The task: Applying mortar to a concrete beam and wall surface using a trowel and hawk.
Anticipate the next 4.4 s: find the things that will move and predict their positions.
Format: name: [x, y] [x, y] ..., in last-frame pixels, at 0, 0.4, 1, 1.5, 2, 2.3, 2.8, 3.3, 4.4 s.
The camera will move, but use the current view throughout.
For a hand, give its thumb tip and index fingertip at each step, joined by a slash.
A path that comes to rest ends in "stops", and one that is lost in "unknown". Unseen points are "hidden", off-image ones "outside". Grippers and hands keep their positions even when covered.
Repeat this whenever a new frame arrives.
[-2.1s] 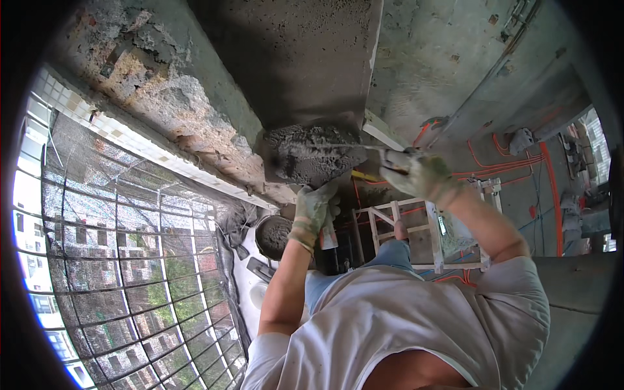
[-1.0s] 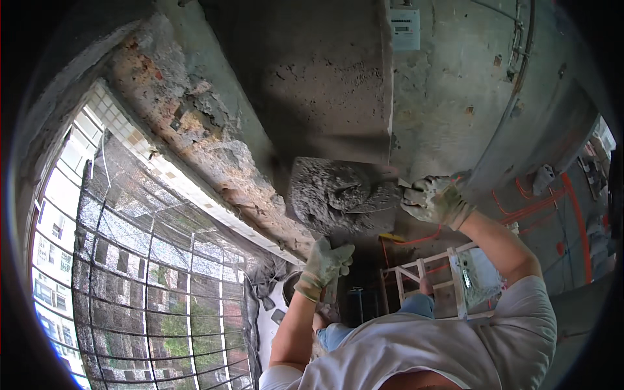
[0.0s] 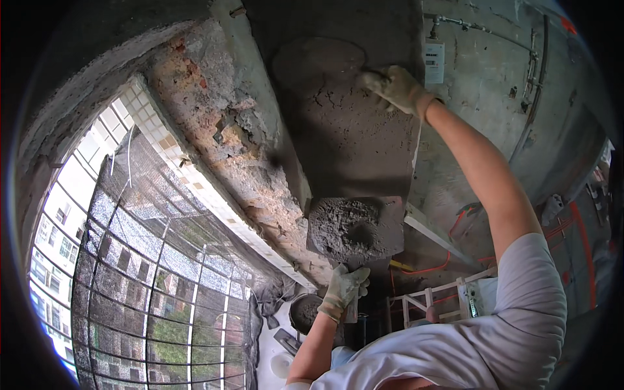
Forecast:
pointed steel trowel: [331, 62] [317, 87] [318, 103] [329, 54] [325, 58] [386, 76] [381, 188] [320, 61] [305, 54]
square mortar hawk: [355, 228] [351, 232] [351, 239] [358, 231] [355, 230] [356, 228] [355, 213] [373, 243] [354, 231]
left hand: [369, 270]/[363, 273] [366, 271]/[360, 274] [365, 279]/[360, 280] [370, 271]/[366, 272] [367, 270]/[362, 272] [367, 267]/[366, 269] [365, 260]/[365, 266] [384, 284]/[384, 284] [367, 270]/[363, 273]
right hand: [367, 82]/[369, 89] [338, 109]/[336, 121] [344, 117]/[349, 113] [352, 57]/[360, 72] [351, 72]/[365, 75] [397, 100]/[400, 100] [411, 206]/[412, 193] [348, 114]/[335, 107] [318, 73]/[328, 71]

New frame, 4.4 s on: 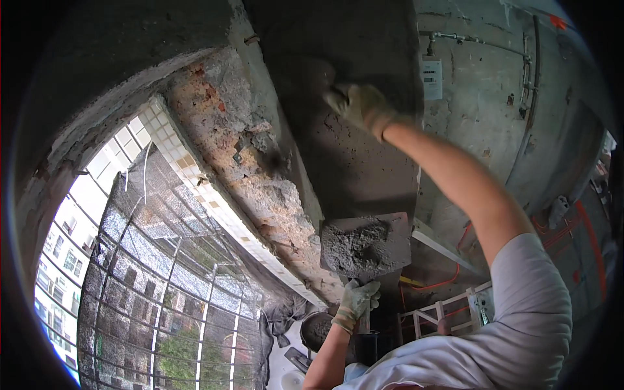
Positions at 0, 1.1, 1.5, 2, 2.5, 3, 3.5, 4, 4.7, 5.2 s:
pointed steel trowel: [314, 78] [323, 76] [356, 149] [384, 224] [386, 221] [388, 225] [383, 167] [377, 57] [375, 33] [367, 109]
square mortar hawk: [365, 246] [364, 242] [368, 231] [370, 242] [370, 240] [372, 239] [381, 216] [381, 211] [373, 220] [369, 214]
left hand: [379, 282]/[375, 286] [377, 277]/[374, 280] [380, 269]/[377, 270] [381, 263]/[380, 268] [393, 270]/[391, 270] [396, 275]/[393, 275] [386, 270]/[390, 270] [394, 252]/[390, 253] [388, 257]/[386, 258] [384, 250]/[382, 252]
right hand: [327, 96]/[336, 94] [345, 88]/[354, 84] [352, 32]/[368, 34] [407, 247]/[409, 237] [407, 250]/[408, 246] [417, 245]/[418, 238] [425, 192]/[415, 184] [404, 67]/[404, 63] [405, 33]/[406, 36] [390, 121]/[404, 122]

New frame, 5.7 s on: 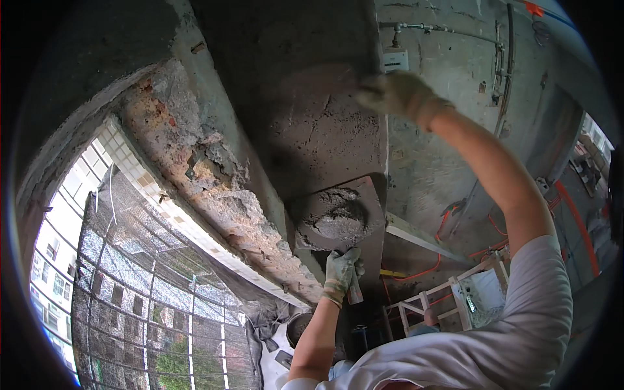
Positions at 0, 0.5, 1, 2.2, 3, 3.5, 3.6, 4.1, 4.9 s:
pointed steel trowel: [330, 85] [358, 56] [369, 146] [362, 191] [347, 97] [396, 52] [377, 58] [395, 129] [374, 71]
square mortar hawk: [336, 214] [340, 219] [340, 226] [348, 222] [352, 237] [343, 243] stops
left hand: [359, 249]/[357, 254] [358, 253]/[356, 255] [357, 259]/[355, 262] [363, 271]/[363, 267] [367, 275]/[364, 278] [359, 280]/[355, 284] stops
right hand: [365, 79]/[371, 76] [384, 58]/[383, 68] [385, 164]/[385, 164] [404, 204]/[396, 199] [378, 119]/[382, 112] [415, 70]/[411, 77] [408, 80]/[402, 87] [411, 149]/[407, 147] [397, 98]/[387, 100]

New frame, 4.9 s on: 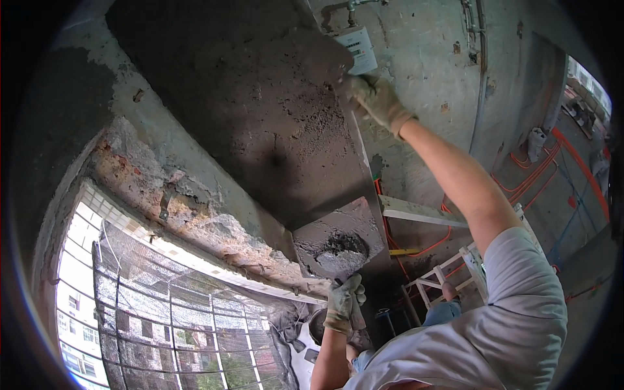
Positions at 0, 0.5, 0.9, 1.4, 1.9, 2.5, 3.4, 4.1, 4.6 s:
pointed steel trowel: [328, 58] [327, 42] [303, 11] [296, 44] [325, 102] [294, 134] [307, 188] [349, 229] [344, 232]
square mortar hawk: [337, 240] [342, 240] [336, 242] [333, 241] [334, 245] [337, 255] [337, 255] [340, 245] [340, 244]
left hand: [358, 276]/[356, 280] [363, 275]/[359, 279] [357, 277]/[354, 279] [356, 275]/[354, 279] [356, 280]/[353, 282] [358, 288]/[357, 293] [358, 284]/[359, 287] [363, 273]/[362, 273] [370, 277]/[370, 275]
right hand: [357, 80]/[350, 85] [369, 44]/[376, 41] [337, 21]/[337, 9] [334, 42]/[339, 34] [359, 104]/[358, 110] [318, 153]/[312, 168] [329, 204]/[334, 207] [388, 245]/[384, 234] [378, 246]/[375, 239]

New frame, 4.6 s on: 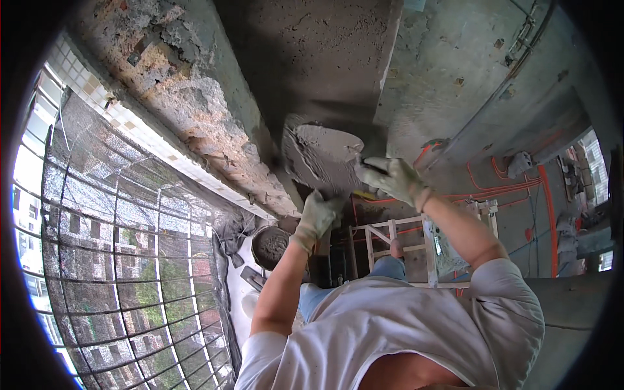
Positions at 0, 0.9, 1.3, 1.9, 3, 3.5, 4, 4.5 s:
pointed steel trowel: [336, 146] [261, 44] [278, 48] [271, 69] outside outside [341, 90] [330, 25]
square mortar hawk: [322, 160] [319, 186] [312, 184] [317, 181] [319, 150] [320, 123] [332, 132] [306, 85]
left hand: [344, 206]/[344, 204] [333, 227]/[330, 226] [326, 222]/[322, 222] [332, 218]/[328, 218] [335, 198]/[330, 196] [331, 175]/[328, 174] [349, 184]/[346, 175] [321, 167]/[329, 151]
right hand: [369, 174]/[366, 166] [269, 77]/[271, 83] [291, 76]/[302, 75] [281, 93]/[288, 98] outside outside/[409, 4] [386, 122]/[387, 107] [386, 58]/[397, 34]

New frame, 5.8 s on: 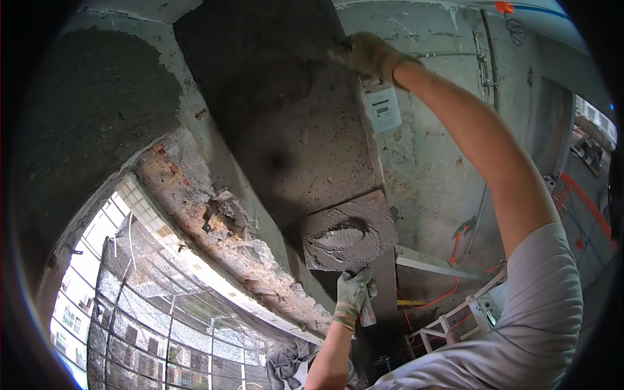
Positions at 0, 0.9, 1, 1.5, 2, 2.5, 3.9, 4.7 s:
pointed steel trowel: [307, 43] [330, 42] [346, 49] [349, 28] [328, 35] [369, 110] [274, 67] [299, 75]
square mortar hawk: [349, 232] [347, 241] [346, 244] [349, 249] [339, 255] [347, 253] [343, 262] [343, 258]
left hand: [368, 270]/[366, 274] [367, 279]/[364, 282] [366, 282]/[364, 284] [367, 287]/[364, 289] [360, 293]/[356, 295] [366, 293]/[362, 294] [363, 298]/[361, 300] [361, 293]/[359, 295]
right hand: [324, 62]/[351, 67] [354, 50]/[365, 68] [367, 58]/[374, 79] [368, 44]/[381, 49] [342, 75]/[346, 59] [389, 118]/[399, 126] [301, 70]/[326, 59] [319, 91]/[340, 97]

